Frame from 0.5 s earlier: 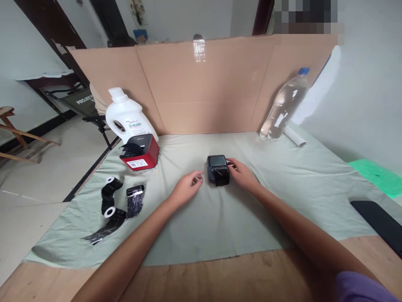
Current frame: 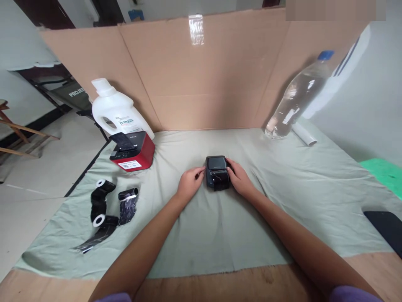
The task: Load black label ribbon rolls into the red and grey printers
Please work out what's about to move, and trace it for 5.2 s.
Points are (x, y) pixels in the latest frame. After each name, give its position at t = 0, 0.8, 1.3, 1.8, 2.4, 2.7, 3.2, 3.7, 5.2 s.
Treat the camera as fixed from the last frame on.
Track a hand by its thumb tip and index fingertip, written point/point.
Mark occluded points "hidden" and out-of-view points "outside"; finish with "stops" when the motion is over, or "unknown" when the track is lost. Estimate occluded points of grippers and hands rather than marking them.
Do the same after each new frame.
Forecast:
black label ribbon roll: hidden hidden hidden hidden (217, 166) (217, 166) (217, 166) (217, 164) (60, 214)
left hand: (202, 173)/(207, 169) (200, 179)/(205, 169) (201, 178)/(206, 169) (200, 175)/(205, 166) (203, 165)/(205, 152) (205, 159)/(208, 154) (211, 153)/(206, 162) (214, 161)/(214, 160) (67, 216)/(70, 200)

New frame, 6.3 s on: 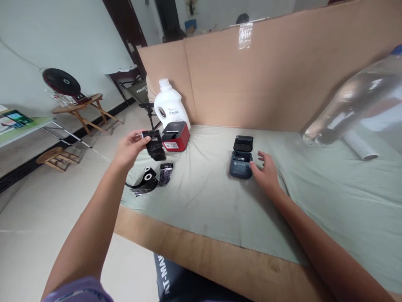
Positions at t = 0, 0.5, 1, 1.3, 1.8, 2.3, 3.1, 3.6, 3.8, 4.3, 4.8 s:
black label ribbon roll: (151, 138) (240, 152) (242, 154) (242, 156) (242, 156) (242, 156) hidden hidden hidden hidden hidden
left hand: (153, 139)/(151, 134) (240, 153)/(236, 147) (246, 176)/(238, 162) (243, 174)/(240, 163) (244, 174)/(242, 166) (243, 175)/(244, 168) (243, 182)/(248, 184) (235, 172)/(240, 174) (230, 164)/(236, 159) (227, 167)/(236, 161) (229, 165)/(233, 157)
right hand: (251, 161)/(254, 153) (243, 152)/(237, 152) (246, 154)/(241, 152) (246, 156)/(241, 153) (245, 156)/(241, 156) (244, 155)/(241, 155) (247, 160)/(246, 158) stops

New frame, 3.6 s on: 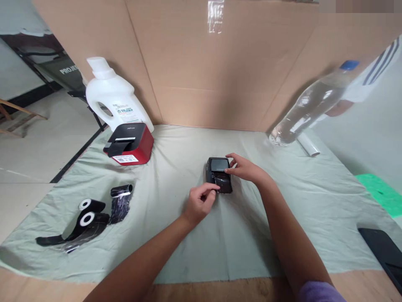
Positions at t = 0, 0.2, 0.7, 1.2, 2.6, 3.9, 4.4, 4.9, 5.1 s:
small dark grey label printer: (219, 173) (219, 173) (218, 174) (218, 175) (219, 175) (282, 157) (304, 161) (301, 160) (301, 160)
left hand: (215, 189)/(219, 190) (208, 177)/(214, 169) (204, 179)/(213, 170) (206, 177)/(209, 166) (209, 184)/(212, 168) (285, 160)/(270, 145) (304, 168)/(293, 153) (182, 158)/(181, 151) (91, 133)/(89, 133)
right hand: (226, 170)/(225, 159) (228, 170)/(225, 159) (227, 171)/(222, 161) (226, 168)/(223, 162) (226, 170)/(222, 164) (274, 170)/(289, 159) (300, 166)/(315, 163) (300, 161)/(335, 153) (240, 163)/(247, 151)

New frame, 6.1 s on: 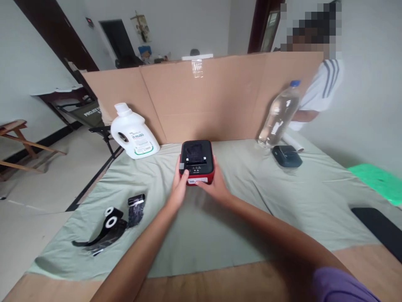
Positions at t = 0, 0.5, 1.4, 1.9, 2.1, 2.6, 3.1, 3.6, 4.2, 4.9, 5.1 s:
red and black label printer: (197, 162) (216, 174) stops
left hand: (187, 167)/(181, 154) (209, 183)/(199, 167) (208, 183)/(201, 167) (203, 181)/(200, 168) (203, 181)/(202, 169) (202, 182)/(206, 180) (202, 181)/(205, 180) (202, 178)/(205, 183) (202, 177)/(202, 185) (201, 178)/(205, 182) (202, 180)/(207, 179)
right hand: (196, 182)/(213, 154) (216, 193)/(229, 166) (218, 194)/(233, 167) (218, 194)/(230, 168) (218, 194)/(230, 168) (218, 194)/(230, 168) (218, 194)/(230, 169) (218, 195)/(230, 169) (217, 195)/(229, 169) (218, 195)/(230, 168) (218, 194)/(231, 166)

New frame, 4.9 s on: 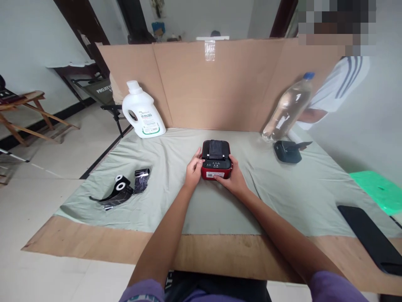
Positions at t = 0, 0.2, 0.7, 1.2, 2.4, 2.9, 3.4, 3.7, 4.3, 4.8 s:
black label ribbon roll: (121, 180) (121, 180) (121, 180) (121, 180) (121, 180) (121, 180) (121, 180) (121, 180) (168, 152) (205, 143)
black label ribbon roll: hidden hidden (215, 147) (215, 147) (201, 144) (143, 143) (137, 151) stops
left hand: (201, 159)/(204, 164) (202, 161)/(206, 161) (202, 161)/(207, 151) (199, 152)/(203, 144) (201, 146)/(205, 141) (145, 145)/(142, 144) (141, 151)/(133, 145) (128, 165)/(124, 165) (165, 145)/(165, 140) (207, 138)/(205, 135)
right hand: (215, 176)/(229, 154) (215, 176)/(231, 153) (215, 175)/(230, 152) (216, 175)/(228, 154) (218, 175)/(228, 154) (217, 174)/(228, 153) (216, 175)/(227, 153) (216, 174)/(227, 153) (217, 154)/(216, 143) (211, 144)/(207, 139)

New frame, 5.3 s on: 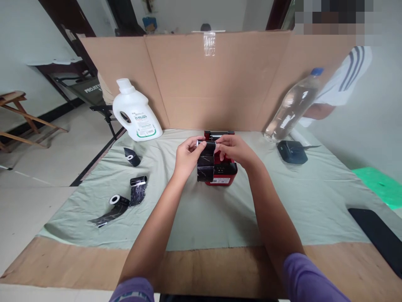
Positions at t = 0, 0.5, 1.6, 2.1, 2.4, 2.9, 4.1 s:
black label ribbon roll: (206, 148) (209, 147) (221, 158) (217, 158) (216, 158) (224, 164) hidden
left hand: (207, 142)/(205, 139) (210, 146)/(208, 140) (224, 177)/(222, 160) (214, 170)/(213, 156) (217, 174)/(216, 159) (226, 178)/(222, 160) (207, 162)/(202, 169)
right hand: (215, 148)/(216, 147) (217, 151)/(213, 151) (222, 156)/(217, 153) (220, 154)/(219, 151) (222, 157)/(217, 152) (220, 152)/(217, 153) (233, 158)/(232, 151)

